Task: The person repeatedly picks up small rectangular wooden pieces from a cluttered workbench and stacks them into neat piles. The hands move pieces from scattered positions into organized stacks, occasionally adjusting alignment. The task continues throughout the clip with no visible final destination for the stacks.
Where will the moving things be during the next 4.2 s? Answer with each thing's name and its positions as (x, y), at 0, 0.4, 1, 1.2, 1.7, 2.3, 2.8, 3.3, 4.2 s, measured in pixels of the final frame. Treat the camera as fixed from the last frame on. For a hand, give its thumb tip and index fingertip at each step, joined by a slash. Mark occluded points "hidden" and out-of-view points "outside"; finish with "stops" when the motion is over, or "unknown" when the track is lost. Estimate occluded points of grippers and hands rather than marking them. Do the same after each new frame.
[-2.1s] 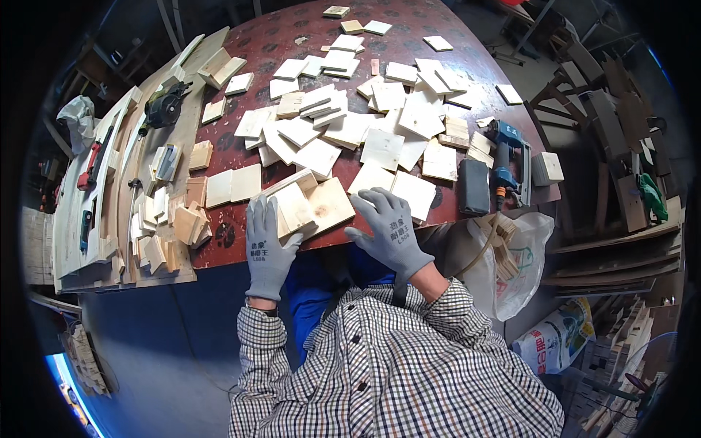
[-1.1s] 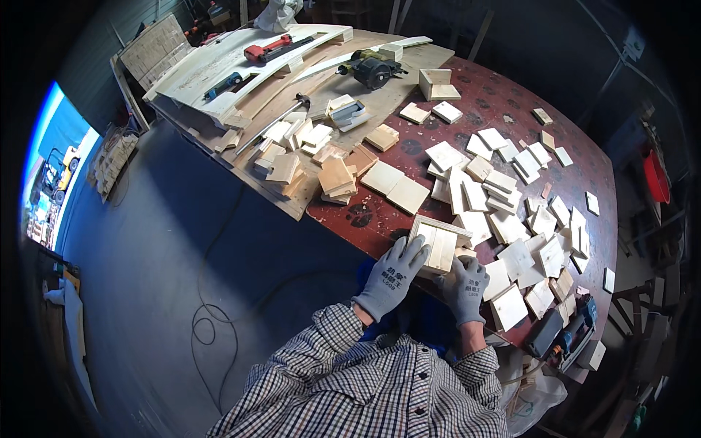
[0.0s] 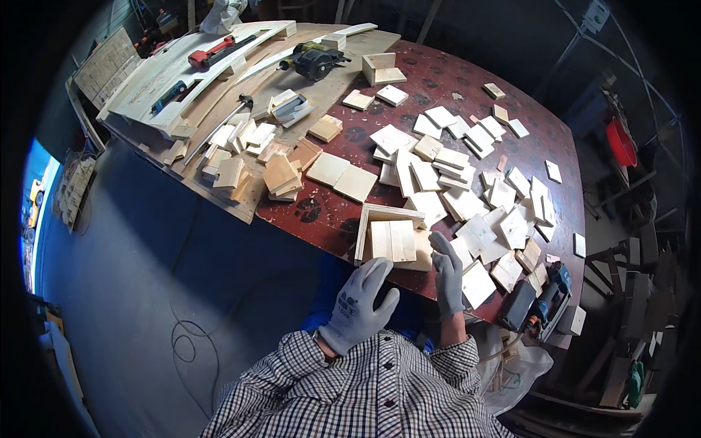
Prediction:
thick stack of plywood squares: (392, 241) (392, 241) (395, 242) (394, 245) (391, 249) (403, 267) (416, 249) stops
left hand: (393, 293)/(387, 261) (391, 292)/(365, 262) (376, 287)/(364, 263) (375, 285)/(366, 264) (381, 258)/(383, 255) (386, 271)/(395, 263) (400, 268)/(396, 243) (411, 281)/(391, 220) (410, 277)/(394, 217)
right hand: (438, 255)/(433, 235) (421, 236)/(414, 245) (406, 240)/(405, 241) (406, 241)/(404, 241) (407, 246)/(405, 246) (417, 275)/(426, 249) (397, 268)/(437, 234) (433, 252)/(430, 237) (422, 248)/(423, 235)

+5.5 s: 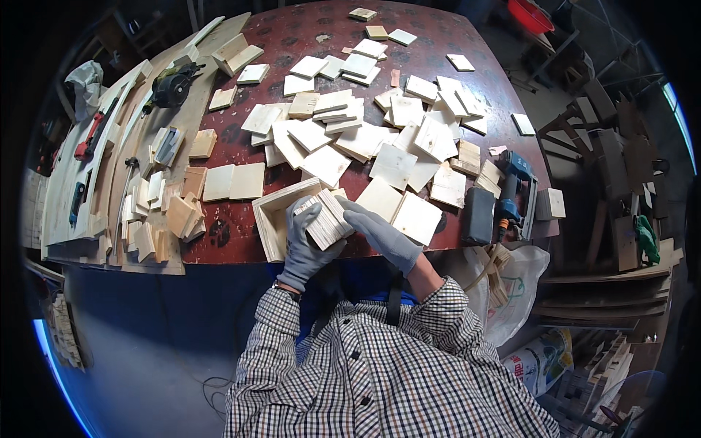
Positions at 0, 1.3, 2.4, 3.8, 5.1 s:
thick stack of plywood squares: (324, 221) (324, 223) (309, 218) (305, 219) (323, 222)
left hand: (343, 241)/(318, 206) (348, 240)/(317, 207) (327, 235)/(302, 206) (323, 234)/(295, 205) (344, 239)/(313, 204)
right hand: (347, 218)/(339, 199) (342, 226)/(340, 203) (313, 238)/(329, 203) (321, 221)/(324, 203) (349, 217)/(341, 205)

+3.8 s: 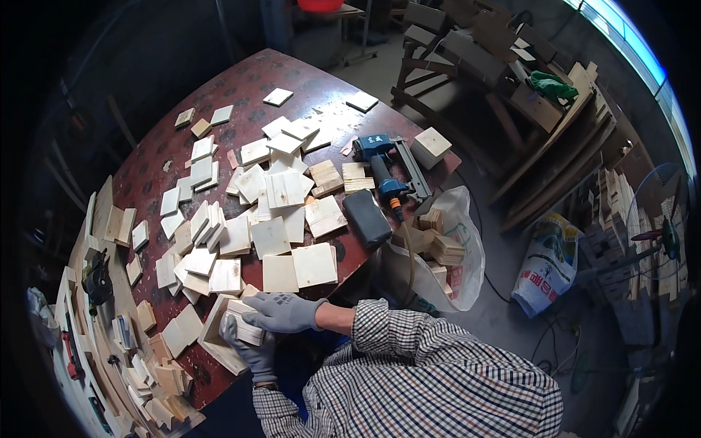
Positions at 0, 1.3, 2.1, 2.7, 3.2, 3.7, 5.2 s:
thick stack of plywood squares: (245, 323) (256, 317) (257, 320) (256, 322) (256, 322) (253, 324) (241, 408)
tan wooden squares: hidden hidden (258, 300) (260, 302) (259, 300) (254, 302) (251, 314)
left hand: (269, 322)/(232, 317) (283, 316)/(238, 311) (286, 319)/(225, 314) (287, 322)/(225, 315) (286, 321)/(229, 314) (283, 318)/(226, 314) (268, 388)/(200, 414)
right hand: (252, 319)/(250, 301) (268, 302)/(261, 295) (267, 308)/(261, 294) (268, 318)/(258, 295) (268, 315)/(260, 290) (267, 311)/(259, 287) (266, 306)/(265, 293)

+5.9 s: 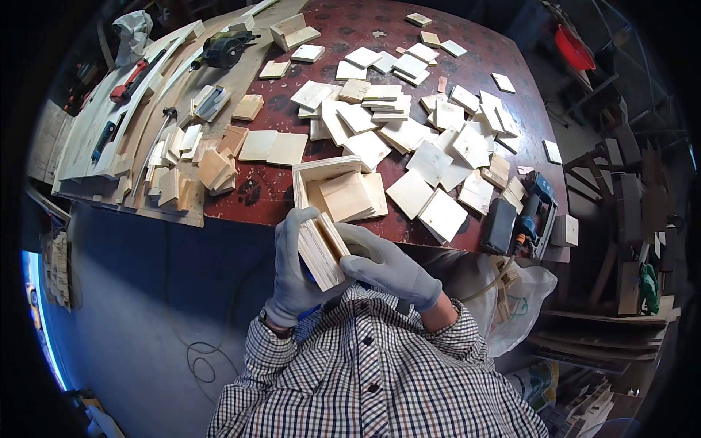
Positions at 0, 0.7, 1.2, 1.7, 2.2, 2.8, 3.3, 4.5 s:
thick stack of plywood squares: (319, 255) (283, 255) (278, 263) (295, 260) (286, 261) (291, 259) (288, 262) (320, 265)
thin bunch of pale wooden squares: (335, 238) (506, 206) (470, 189) (456, 199) hidden hidden hidden hidden
small bunch of pale wooden squares: (442, 216) (442, 216) (442, 216) (442, 216) (435, 211) (462, 211) (468, 190) hidden
left hand: (356, 278)/(298, 211) (305, 280)/(240, 209) (303, 289)/(231, 220) (327, 289)/(250, 213) (315, 285)/(241, 217) (318, 285)/(245, 212) (314, 287)/(242, 216) (355, 301)/(282, 213)
right hand: (343, 261)/(333, 231) (492, 213)/(510, 199) (454, 199)/(476, 177) (446, 222)/(469, 183) (429, 231)/(447, 189) (448, 249)/(468, 184) (453, 209)/(483, 174) (424, 273)/(449, 185)

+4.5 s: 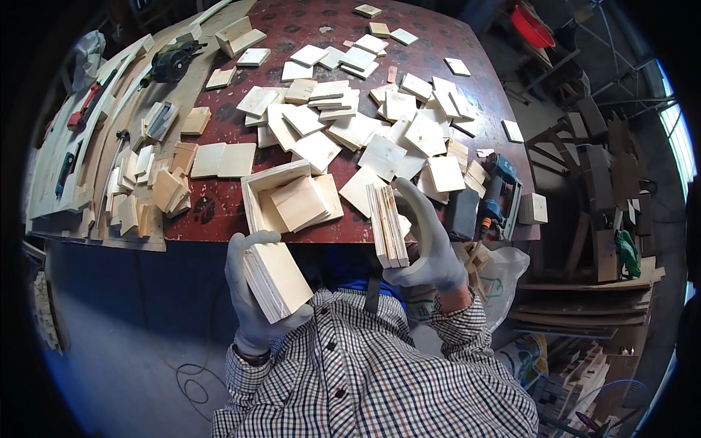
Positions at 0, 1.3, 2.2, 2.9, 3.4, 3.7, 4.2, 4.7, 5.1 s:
thick stack of plywood squares: (276, 281) (261, 285) (267, 278) (281, 278) (305, 284) (299, 277) (303, 273) (301, 265) (279, 258)
small stack of plywood squares: (387, 226) (360, 192) (371, 195) stops
small stack of pale wooden squares: (403, 226) (403, 226) (407, 212) (427, 233) (345, 272) (416, 212) stops
left hand: (317, 312)/(231, 233) (295, 315)/(212, 239) (295, 310)/(218, 231) (326, 309)/(245, 230) (348, 313)/(289, 232) (342, 301)/(265, 226) (347, 299)/(257, 220) (349, 299)/(263, 211) (321, 291)/(247, 215)
right hand: (385, 273)/(402, 180) (363, 218)/(368, 170) (401, 237)/(411, 191) (420, 274)/(412, 201) (359, 308)/(356, 218) (414, 234)/(432, 189) (416, 231)/(433, 189) (410, 233)/(428, 193) (410, 230)/(430, 192)

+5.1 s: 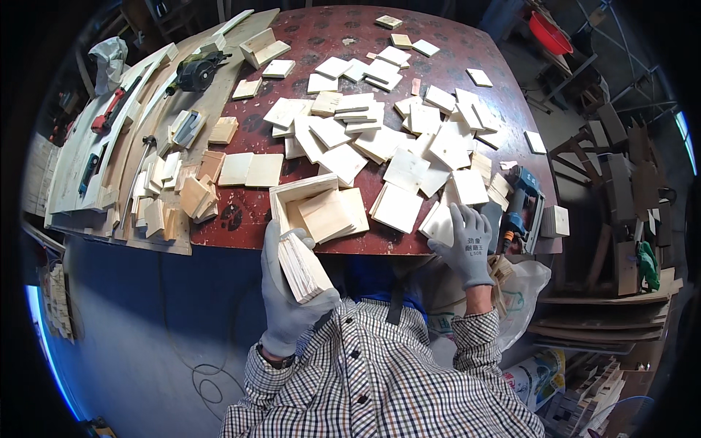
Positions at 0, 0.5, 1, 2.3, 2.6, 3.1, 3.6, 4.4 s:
thick stack of plywood squares: (305, 267) (266, 282) (243, 294) (249, 268) (249, 267) (248, 266) (248, 267) (238, 276)
pale wooden tile: hidden (365, 123) (365, 123) (365, 123) (370, 119) (340, 112) (336, 131) (330, 110)
left hand: (344, 300)/(274, 224) (278, 293)/(231, 245) (241, 298)/(209, 268) (246, 269)/(219, 247) (247, 266)/(220, 246) (245, 264)/(219, 248) (244, 265)/(221, 248) (228, 276)/(212, 258)
right hand: (433, 242)/(454, 205) (419, 208)/(432, 174) (381, 158)/(391, 134) (387, 130)/(387, 116) (366, 126)/(370, 107) (355, 117)/(362, 120) (341, 156)/(344, 142) (340, 122)/(330, 102)

